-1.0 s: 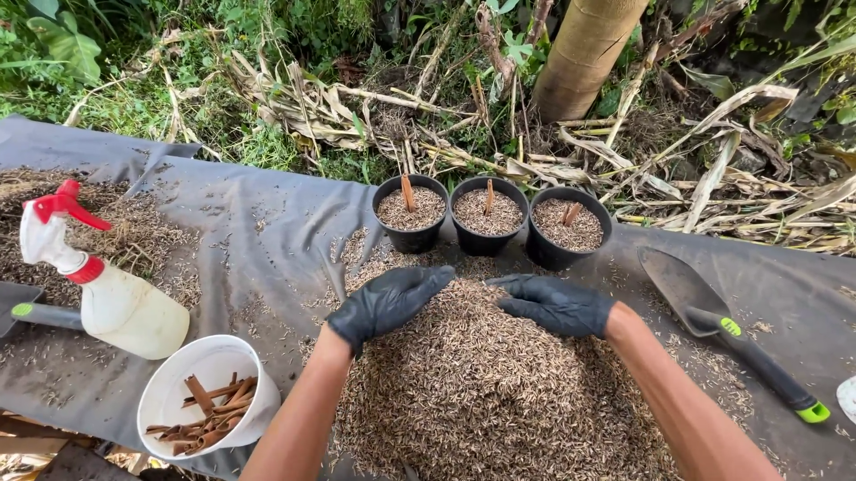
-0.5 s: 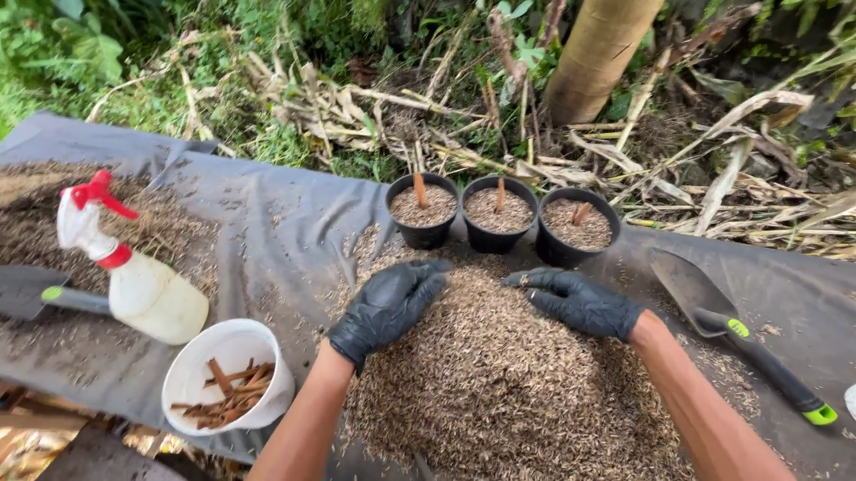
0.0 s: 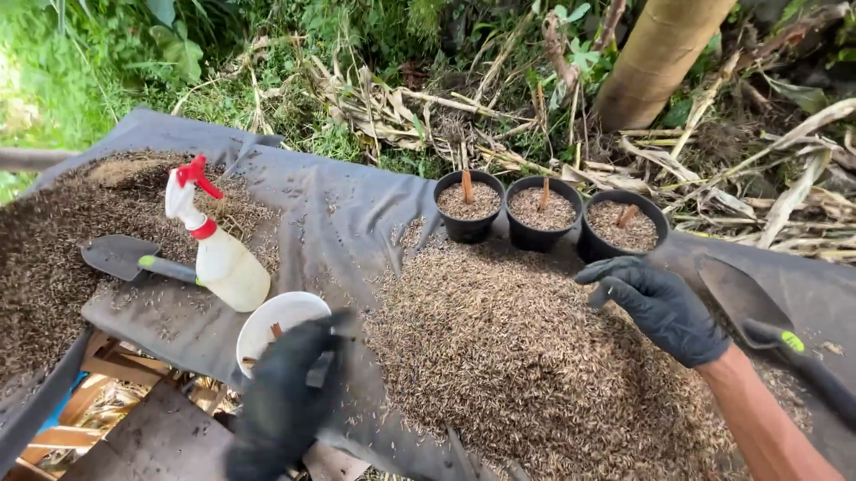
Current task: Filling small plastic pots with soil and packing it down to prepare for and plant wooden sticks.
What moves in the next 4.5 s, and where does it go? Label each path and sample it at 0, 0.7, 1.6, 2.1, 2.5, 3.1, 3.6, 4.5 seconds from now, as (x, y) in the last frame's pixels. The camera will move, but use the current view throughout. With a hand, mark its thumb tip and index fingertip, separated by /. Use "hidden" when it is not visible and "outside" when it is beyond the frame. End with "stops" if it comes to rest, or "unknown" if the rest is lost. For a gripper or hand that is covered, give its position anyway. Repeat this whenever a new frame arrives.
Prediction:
left hand: (344, 345)/(349, 319) (307, 338)/(331, 327) (281, 334)/(327, 346) (246, 326)/(269, 312) (294, 338)/(275, 332) (315, 345)/(312, 348) (295, 328)/(293, 310) (284, 303)/(282, 288)
right hand: (603, 285)/(588, 299) (620, 322)/(602, 331) (764, 315)/(757, 321) (647, 394)/(656, 326) (657, 365)/(654, 337) (699, 336)/(684, 322) (694, 350)/(683, 336) outside

